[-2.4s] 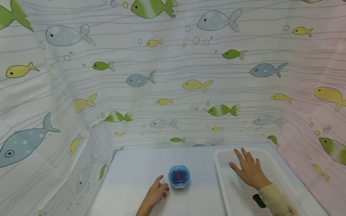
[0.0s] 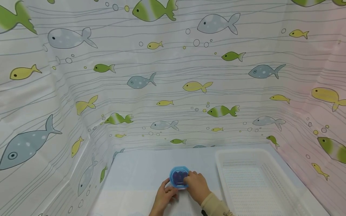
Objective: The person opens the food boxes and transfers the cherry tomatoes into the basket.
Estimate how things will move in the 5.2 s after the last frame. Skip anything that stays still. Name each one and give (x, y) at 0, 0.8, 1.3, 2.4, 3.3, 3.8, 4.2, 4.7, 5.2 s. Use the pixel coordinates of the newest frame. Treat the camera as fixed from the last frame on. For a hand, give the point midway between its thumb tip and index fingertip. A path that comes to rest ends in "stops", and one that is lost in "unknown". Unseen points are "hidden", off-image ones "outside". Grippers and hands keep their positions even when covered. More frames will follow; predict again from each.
blue plastic lid: (180, 176) (179, 175) (179, 163) (185, 153) (186, 165) stops
right hand: (183, 188) (181, 182) (182, 165) (189, 158) (190, 164) (190, 161) (184, 161) (175, 172) (176, 181)

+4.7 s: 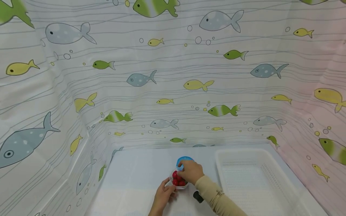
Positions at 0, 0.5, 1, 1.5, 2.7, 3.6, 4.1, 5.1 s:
red cherry tomato: hidden hidden hidden hidden hidden (184, 163) (192, 157) (222, 154)
right hand: (175, 172) (176, 180) (175, 180) (175, 182) (175, 178) (178, 167) (187, 159) (219, 157)

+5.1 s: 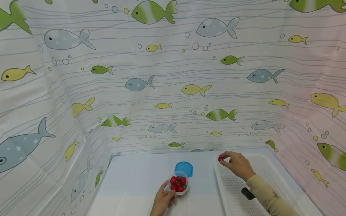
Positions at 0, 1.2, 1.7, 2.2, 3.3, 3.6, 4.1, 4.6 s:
red cherry tomato: (221, 159) (228, 176) stops
right hand: (217, 162) (225, 179) (222, 164) (203, 155) (173, 172) (170, 178) (169, 182) (169, 183)

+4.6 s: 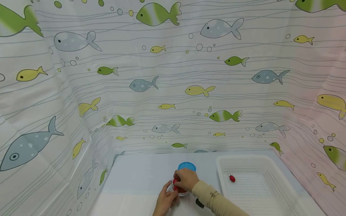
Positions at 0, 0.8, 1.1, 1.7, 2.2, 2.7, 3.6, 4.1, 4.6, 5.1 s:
red cherry tomato: hidden hidden hidden (178, 180) (179, 177) (184, 169) (205, 157) (223, 155) (233, 163) (237, 172)
right hand: (171, 182) (171, 182) (171, 183) (173, 182) (175, 180) (179, 172) (201, 159) (220, 158) (230, 165) (235, 174)

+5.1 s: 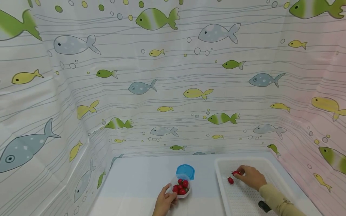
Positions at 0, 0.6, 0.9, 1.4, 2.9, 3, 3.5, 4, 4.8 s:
red cherry tomato: hidden hidden hidden hidden hidden hidden hidden (185, 183) (186, 176)
right hand: (233, 176) (234, 179) (228, 168) (209, 168) (181, 182) (180, 183) (180, 187) (179, 186) (181, 177)

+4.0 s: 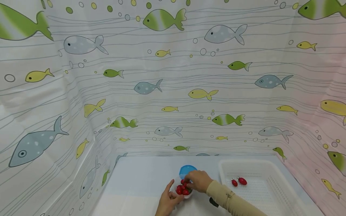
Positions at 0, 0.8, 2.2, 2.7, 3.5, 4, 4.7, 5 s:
red cherry tomato: (189, 184) (190, 177) (217, 165) (238, 167) (252, 181) (254, 183) stops
right hand: (182, 186) (185, 178) (214, 167) (234, 169) (248, 182) (247, 178) (220, 165) (211, 166)

